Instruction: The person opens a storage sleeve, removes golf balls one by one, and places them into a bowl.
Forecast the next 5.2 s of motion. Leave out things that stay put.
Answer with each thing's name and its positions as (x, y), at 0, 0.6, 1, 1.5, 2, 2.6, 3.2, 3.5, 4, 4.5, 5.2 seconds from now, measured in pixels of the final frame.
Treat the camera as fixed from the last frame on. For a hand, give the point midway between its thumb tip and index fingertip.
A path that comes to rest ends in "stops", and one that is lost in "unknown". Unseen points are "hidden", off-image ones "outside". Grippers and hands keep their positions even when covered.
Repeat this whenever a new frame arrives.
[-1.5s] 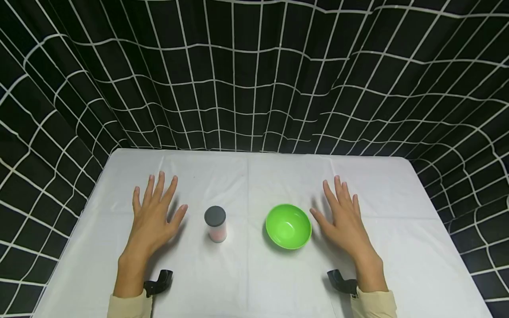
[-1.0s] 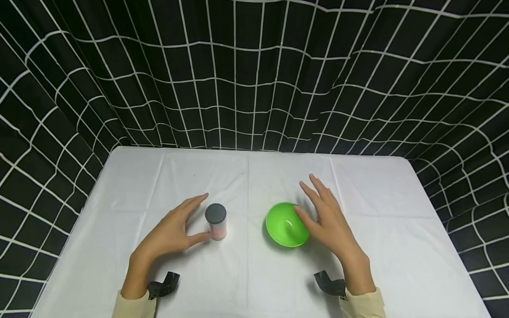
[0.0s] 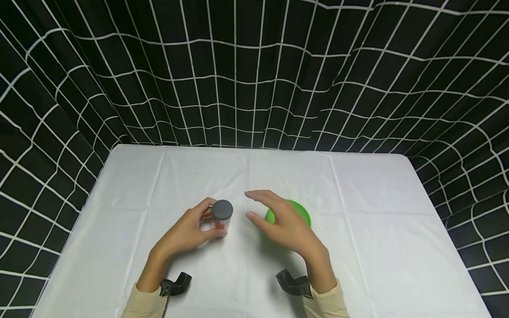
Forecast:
clear plastic storage sleeve: (221, 223) (222, 223) (222, 224) (220, 224) (218, 223) (222, 224) (221, 224) (220, 224) (218, 222) (218, 219) (212, 215)
dark gray sleeve cap: (222, 209) (240, 220) (241, 225) (241, 225) (239, 223) (242, 223) (241, 222) (241, 221) (255, 211) (284, 196) (255, 207)
blue golf ball: hidden (228, 221) (229, 225) (229, 223) (226, 222) (230, 221) (229, 222) (229, 221) (229, 220) (228, 216) (222, 213)
orange golf ball: hidden (217, 223) (217, 224) (218, 223) (214, 223) (217, 224) (217, 224) (216, 223) (214, 222) (213, 219) (208, 216)
orange golf ball: hidden (207, 227) (205, 228) (207, 227) (203, 225) (206, 226) (205, 226) (204, 225) (202, 225) (201, 223) (196, 220)
right hand: (258, 200) (248, 215) (249, 222) (248, 222) (246, 219) (252, 221) (250, 219) (249, 218) (264, 208) (290, 195) (264, 204)

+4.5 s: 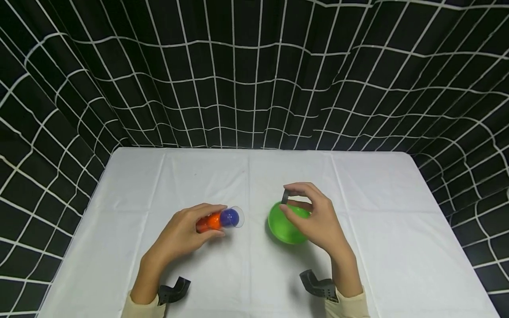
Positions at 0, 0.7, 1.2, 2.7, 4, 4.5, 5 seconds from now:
clear plastic storage sleeve: (220, 220) (213, 217) (208, 216) (208, 214) (208, 212) (209, 210) (205, 210)
dark gray sleeve cap: (285, 197) (256, 208) (227, 226) (232, 228) stops
blue golf ball: (229, 217) (223, 214) (219, 213) (222, 213) (225, 211) (230, 212) (246, 207)
orange golf ball: (215, 221) (209, 218) (205, 217) (203, 215) (206, 211) stops
orange golf ball: (202, 224) (198, 222) (194, 220) (189, 218) hidden (192, 204) hidden
left hand: (240, 216) (234, 213) (229, 211) (228, 210) (226, 207) stops
right hand: (291, 196) (265, 205) (240, 218) (252, 204) (245, 207) (245, 207) (258, 203)

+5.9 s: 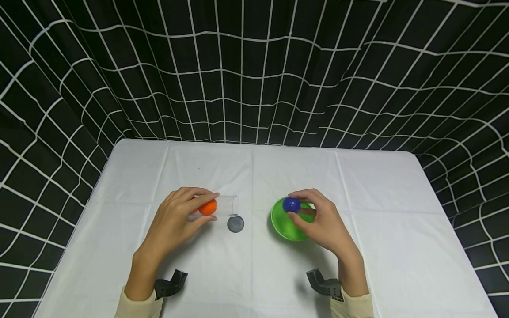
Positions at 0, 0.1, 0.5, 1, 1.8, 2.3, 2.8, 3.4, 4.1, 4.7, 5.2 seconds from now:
blue golf ball: (291, 205) (291, 206) (294, 210) (288, 222) stops
orange golf ball: (208, 207) (208, 207) (210, 208) (202, 205) (209, 208) (228, 208) (236, 209) (242, 210) (264, 202) (287, 199) (290, 205)
orange golf ball: hidden hidden hidden (187, 210) (193, 204) (209, 206) (217, 207) (223, 209) (215, 207) (198, 211) (197, 211)
right hand: (297, 203) (297, 204) (299, 206) (296, 200) (274, 201) (261, 203) (258, 205) (256, 207) (274, 199) (294, 197) (295, 203)

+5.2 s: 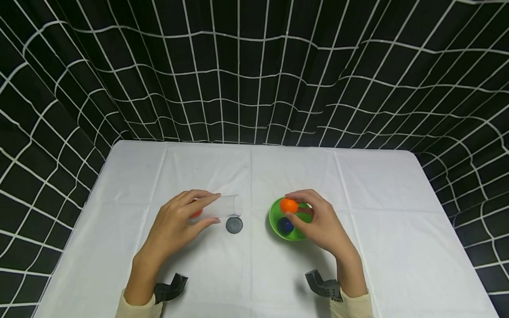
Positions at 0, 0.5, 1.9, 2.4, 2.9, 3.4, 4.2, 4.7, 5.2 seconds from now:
orange golf ball: (195, 212) (195, 212) (198, 215) (207, 212) (216, 210) (238, 211) (252, 208) (276, 200) (280, 204)
right hand: (294, 203) (295, 204) (275, 204) (264, 206) (257, 208) (254, 208) (264, 204) (285, 197) (287, 200)

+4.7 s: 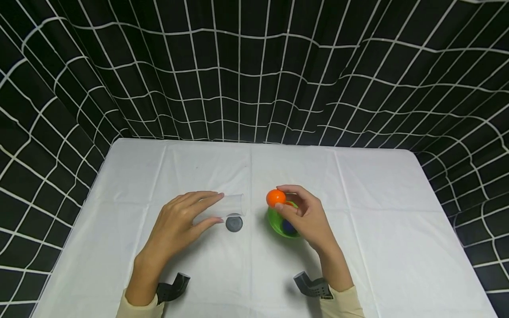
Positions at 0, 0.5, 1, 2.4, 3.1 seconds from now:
clear plastic storage sleeve: (216, 207) (216, 207) (204, 202) (210, 204) (204, 207)
orange golf ball: (276, 199) (280, 202) (280, 208) (280, 217) (280, 217)
left hand: (236, 204) (236, 204) (224, 199) (227, 201) (220, 204)
right hand: (285, 195) (288, 198) (286, 204) (301, 197) (308, 195)

